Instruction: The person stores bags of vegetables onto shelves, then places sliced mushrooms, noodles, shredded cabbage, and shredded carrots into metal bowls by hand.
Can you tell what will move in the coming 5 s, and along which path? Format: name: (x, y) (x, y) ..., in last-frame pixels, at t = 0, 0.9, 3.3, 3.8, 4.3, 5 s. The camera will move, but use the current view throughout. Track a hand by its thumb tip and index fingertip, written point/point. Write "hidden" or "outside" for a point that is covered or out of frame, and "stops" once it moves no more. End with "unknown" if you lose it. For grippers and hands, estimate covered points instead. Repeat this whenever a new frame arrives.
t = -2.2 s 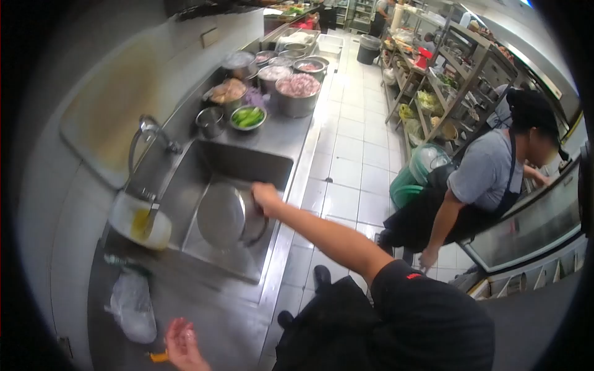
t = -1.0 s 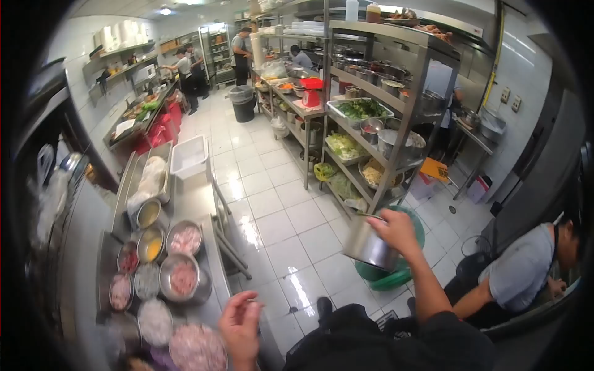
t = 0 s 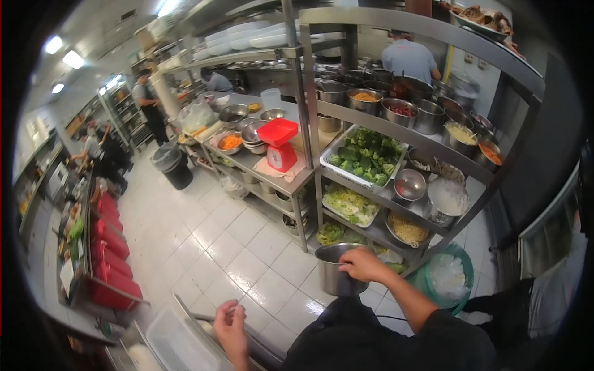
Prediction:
stainless steel pot: (342, 269) (210, 229) (178, 110) stops
left hand: (241, 309)/(237, 304) (153, 229)/(152, 231) unknown
right hand: (341, 268)/(342, 265) (182, 187)/(182, 187) unknown

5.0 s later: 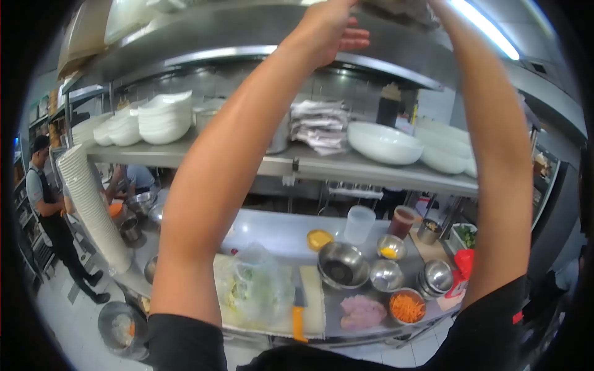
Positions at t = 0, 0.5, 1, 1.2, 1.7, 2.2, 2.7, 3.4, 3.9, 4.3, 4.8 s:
clear bag of brown mushrooms: hidden (413, 14) (479, 190) (485, 361) outside (390, 359) (383, 327) (391, 332) (394, 331) (384, 328) (316, 279)
clear plastic bag of broccoli: (260, 283) (260, 283) (260, 283) (260, 283) (260, 283) (256, 288) (242, 281) (258, 286) (255, 284) (230, 273) (143, 249)

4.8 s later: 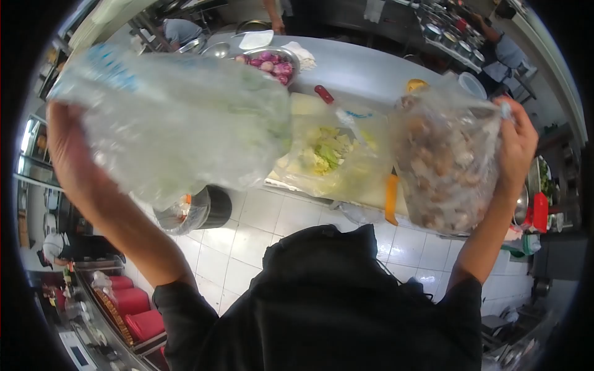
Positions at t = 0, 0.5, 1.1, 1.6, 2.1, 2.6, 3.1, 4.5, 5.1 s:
clear bag of brown mushrooms: (445, 162) (376, 107) (385, 98) stops
clear plastic bag of broccoli: (181, 125) (136, 235) (175, 240) (405, 332) (468, 361) (495, 334) (530, 292) (552, 209) (551, 208)
left hand: (62, 100)/(77, 83) (53, 233)/(58, 212) (95, 223)/(109, 213) (405, 325)/(408, 316) (471, 359)/(473, 354) (517, 340)/(517, 339) (555, 280)/(555, 280) (559, 192)/(558, 189) (558, 193)/(557, 190)
right hand: (503, 113)/(497, 102) (392, 69)/(384, 60) (274, 256)/(265, 192) (426, 337)/(436, 329) (479, 369)/(482, 364) (485, 334)/(487, 320) (519, 304)/(522, 293) (556, 201)/(557, 198) (554, 201)/(553, 198)

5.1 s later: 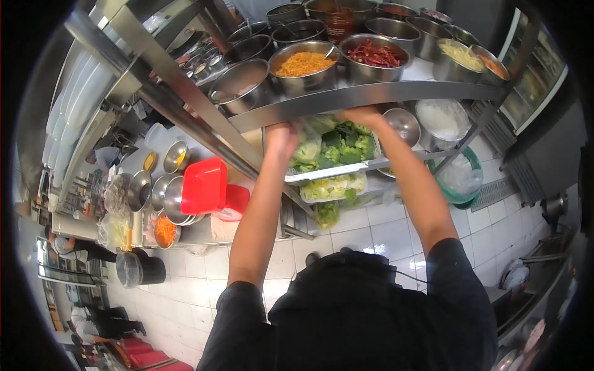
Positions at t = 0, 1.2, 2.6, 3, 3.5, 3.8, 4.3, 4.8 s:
clear plastic bag of broccoli: (314, 134) (325, 138) (325, 129) (303, 133) (318, 129) (312, 130) (311, 129) (295, 135)
left hand: (285, 105)/(286, 100) (295, 147)/(291, 133) (305, 121)/(299, 109) (290, 136)/(282, 128) (290, 132)/(287, 127) (282, 128)/(281, 121) (287, 132)/(293, 129) (282, 144)/(287, 141)
right hand: (338, 111)/(341, 108) (343, 98)/(346, 98) (323, 116)/(324, 108) (339, 122)/(343, 114) (358, 90)/(358, 90) (342, 115)/(345, 116) (371, 74)/(367, 74) (335, 93)/(336, 88)

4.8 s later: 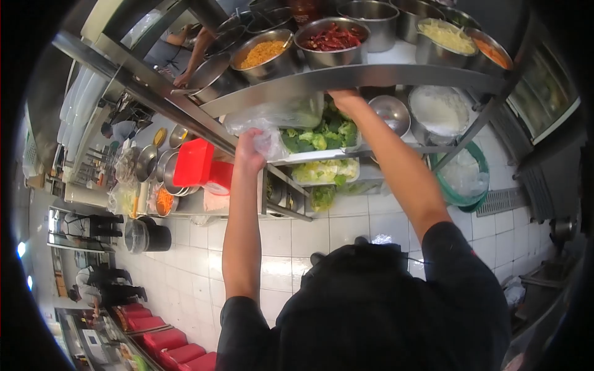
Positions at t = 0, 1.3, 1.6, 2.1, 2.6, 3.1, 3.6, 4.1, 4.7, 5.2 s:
clear plastic bag of broccoli: (277, 119) (337, 144) (472, 191) (465, 172) hidden hidden hidden hidden hidden hidden
clear plastic bag of pale cabbage: (123, 198) (123, 198) (123, 198) (123, 198) (123, 198) (123, 198) (123, 198) (123, 198) (109, 201) (92, 222)
left hand: (259, 127)/(264, 124) (358, 180)/(354, 166) (392, 223)/(399, 204) (320, 229)/(320, 221) (212, 273)/(213, 270) (142, 261)/(143, 259) (136, 275)/(137, 274) (104, 206)/(98, 202) (98, 197)/(100, 195) (78, 219)/(79, 212)
right hand: (316, 78)/(320, 73) (345, 166)/(354, 143) (461, 213)/(474, 204) (450, 192)/(453, 193) (262, 261)/(261, 255) (182, 259)/(184, 255) (124, 224)/(125, 222) (114, 197)/(114, 187) (106, 188)/(106, 186) (97, 221)/(99, 215)

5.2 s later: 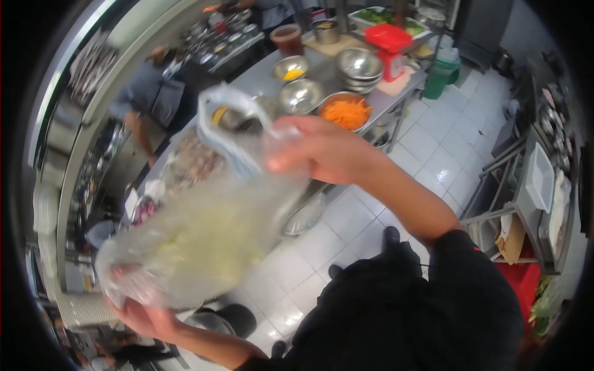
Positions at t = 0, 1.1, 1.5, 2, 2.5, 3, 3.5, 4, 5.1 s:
clear plastic bag of pale cabbage: (204, 237) (472, 121) (456, 98) (412, 65) (410, 62) (410, 62) hidden hidden hidden
left hand: (112, 297)/(110, 267) (448, 105)/(450, 111) (439, 73)/(442, 74) (421, 66)/(413, 64) (439, 81)/(431, 85) (434, 148)/(426, 152) (392, 186)/(383, 190) (329, 227)/(324, 229) (301, 253)/(303, 251)
right hand: (275, 159)/(266, 145) (502, 122)/(502, 123) (471, 117)/(468, 118) (410, 65)/(406, 64) (413, 57)/(410, 60) (418, 99)/(418, 102) (401, 145)/(401, 145) (366, 163)/(367, 164) (403, 200)/(401, 199)

